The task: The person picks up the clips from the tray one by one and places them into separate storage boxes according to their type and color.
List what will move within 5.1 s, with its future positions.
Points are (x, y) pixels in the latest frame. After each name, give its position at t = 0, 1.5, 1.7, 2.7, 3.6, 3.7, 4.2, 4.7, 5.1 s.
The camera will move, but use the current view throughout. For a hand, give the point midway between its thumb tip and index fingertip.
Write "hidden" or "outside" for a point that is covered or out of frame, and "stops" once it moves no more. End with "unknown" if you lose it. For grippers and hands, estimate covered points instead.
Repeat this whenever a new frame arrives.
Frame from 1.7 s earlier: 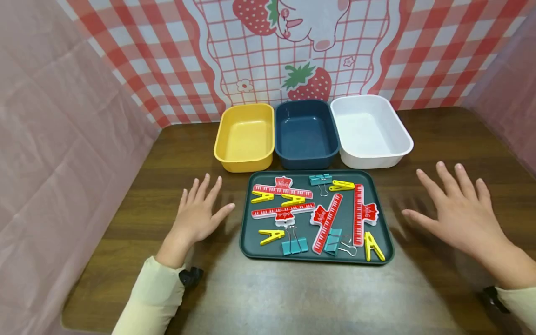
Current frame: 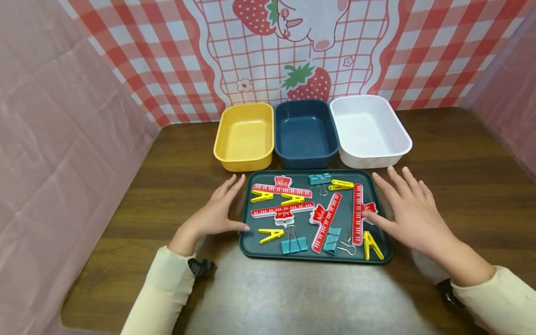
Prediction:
teal binder clip: (332, 241) (332, 241) (332, 241) (332, 241) (331, 237) (331, 236) (329, 225) (323, 208) (317, 198)
right hand: (373, 195) (336, 231) (334, 234) (332, 247) (332, 237) (331, 235) (329, 227) (323, 209) (319, 199)

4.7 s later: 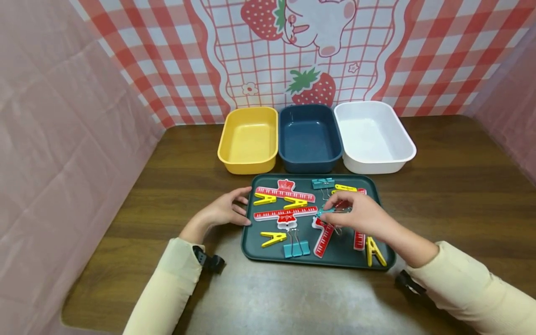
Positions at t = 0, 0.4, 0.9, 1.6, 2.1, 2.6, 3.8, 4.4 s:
teal binder clip: (326, 212) (320, 202) (315, 191) (309, 180) (303, 174) (296, 164) (286, 154) (277, 151)
right hand: (326, 214) (322, 203) (318, 192) (310, 182) (306, 175) (298, 166) (287, 156) (279, 154)

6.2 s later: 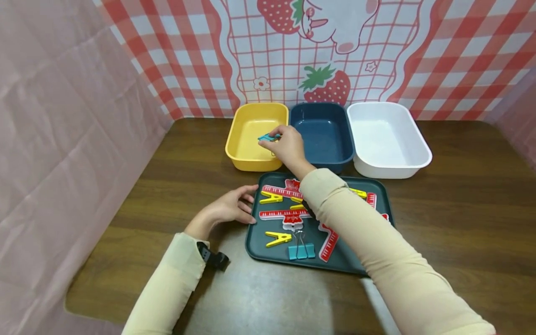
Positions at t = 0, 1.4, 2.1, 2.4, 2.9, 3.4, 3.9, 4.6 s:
teal binder clip: (269, 139) (262, 152) stops
right hand: (270, 140) (290, 138) (301, 149) (304, 155) (317, 162) (329, 172) (332, 179) (329, 186)

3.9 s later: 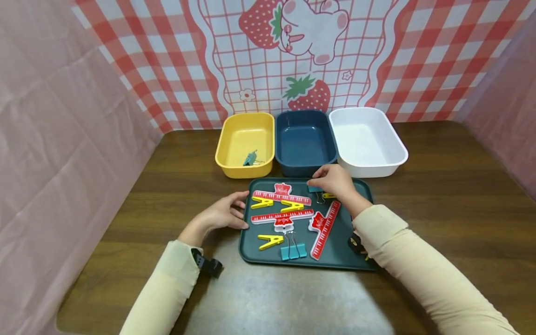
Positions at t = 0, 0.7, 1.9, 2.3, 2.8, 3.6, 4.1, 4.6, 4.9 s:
teal binder clip: (315, 189) (314, 189) (310, 181) (303, 180) (292, 176) (282, 169) (274, 165) (269, 161) (267, 157)
right hand: (317, 181) (315, 187) (311, 176) (303, 175) (293, 171) (281, 165) (274, 160) (270, 156) (268, 151)

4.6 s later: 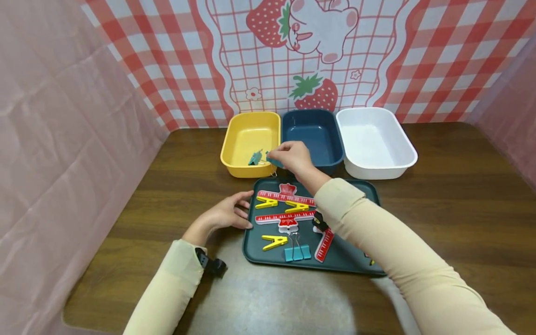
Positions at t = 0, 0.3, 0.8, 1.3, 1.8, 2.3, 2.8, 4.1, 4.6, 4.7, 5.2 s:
teal binder clip: (275, 161) (273, 157) (268, 154) (265, 150) (257, 155) stops
right hand: (276, 156) (274, 151) (269, 146) (269, 143) (270, 138) (273, 140) (282, 142) (289, 171) (288, 191) (289, 196) (295, 211)

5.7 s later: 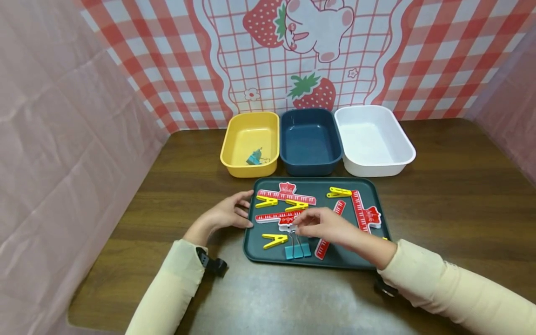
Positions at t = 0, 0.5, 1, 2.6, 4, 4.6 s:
teal binder clip: (297, 250) (298, 247) (293, 237) (285, 214) (272, 182) (268, 167)
right hand: (300, 227) (302, 234) (305, 220) (303, 202) (291, 175) (288, 161)

